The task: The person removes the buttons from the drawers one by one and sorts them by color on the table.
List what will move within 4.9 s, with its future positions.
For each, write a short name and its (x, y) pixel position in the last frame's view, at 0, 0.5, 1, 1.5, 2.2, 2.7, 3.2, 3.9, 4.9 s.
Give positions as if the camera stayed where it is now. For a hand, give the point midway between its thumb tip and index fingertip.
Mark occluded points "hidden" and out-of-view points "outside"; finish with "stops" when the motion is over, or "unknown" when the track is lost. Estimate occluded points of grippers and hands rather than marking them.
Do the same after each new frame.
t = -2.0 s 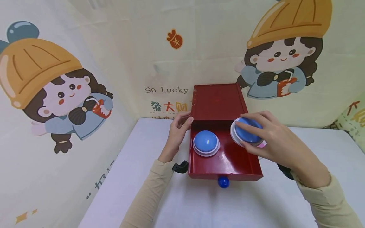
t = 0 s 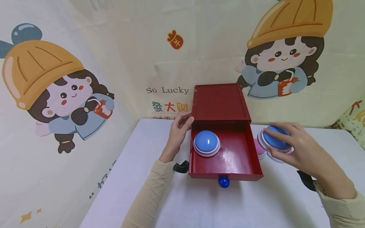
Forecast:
blue button with white base: (275, 140) (273, 143) (270, 148) (268, 153) (266, 160) (264, 166) (264, 170) stops
right hand: (270, 144) (267, 147) (265, 152) (261, 157) (258, 164) (255, 172) (255, 174) (254, 174) (261, 158)

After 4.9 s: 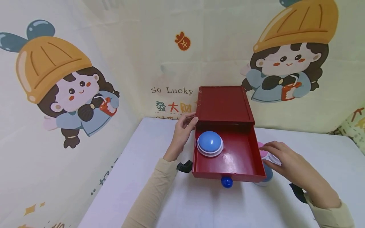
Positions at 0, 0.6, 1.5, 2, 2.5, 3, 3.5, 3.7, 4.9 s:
right hand: (264, 160) (264, 150) (256, 141) (247, 140) (239, 139) (231, 140) (223, 140) (221, 141) (208, 146)

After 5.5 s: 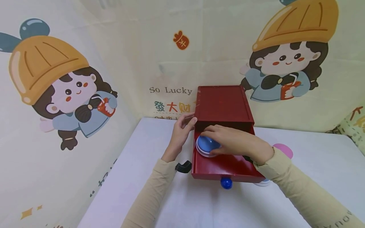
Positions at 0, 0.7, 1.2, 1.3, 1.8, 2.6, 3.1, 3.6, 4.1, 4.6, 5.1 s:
blue button with white base: (209, 144) (209, 144) (210, 143) (210, 144) (214, 143) (221, 142) (229, 141) (241, 139) (254, 135) (263, 136) (273, 140)
right hand: (206, 148) (206, 149) (206, 149) (206, 148) (210, 148) (219, 148) (229, 147) (242, 144) (256, 142) (265, 142) (275, 145)

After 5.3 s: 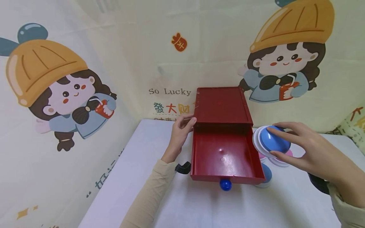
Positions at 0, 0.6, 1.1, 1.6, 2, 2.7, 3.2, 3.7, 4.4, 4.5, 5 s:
blue button with white base: (272, 141) (281, 146) (289, 153) (295, 158) (298, 161) (296, 168) (295, 174) (292, 176) (288, 176) stops
right hand: (273, 146) (281, 151) (288, 157) (295, 162) (298, 165) (296, 171) (295, 176) (291, 177) (286, 178) stops

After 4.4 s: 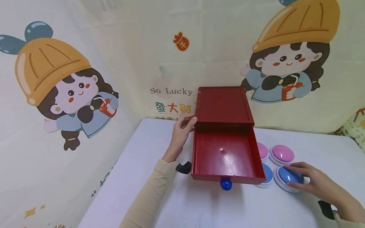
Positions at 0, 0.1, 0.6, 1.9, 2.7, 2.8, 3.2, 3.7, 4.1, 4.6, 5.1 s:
right hand: (287, 179) (287, 179) (288, 178) (285, 165) (284, 166) (285, 166) (284, 166) (284, 172) (281, 181) (273, 185) (265, 188)

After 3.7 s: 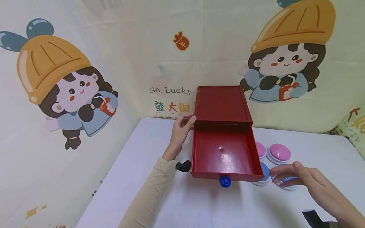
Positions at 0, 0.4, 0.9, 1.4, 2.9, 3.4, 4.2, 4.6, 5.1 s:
right hand: (282, 169) (279, 178) (271, 182) (263, 184) (235, 183) (228, 183) (221, 183) (218, 184) (217, 185)

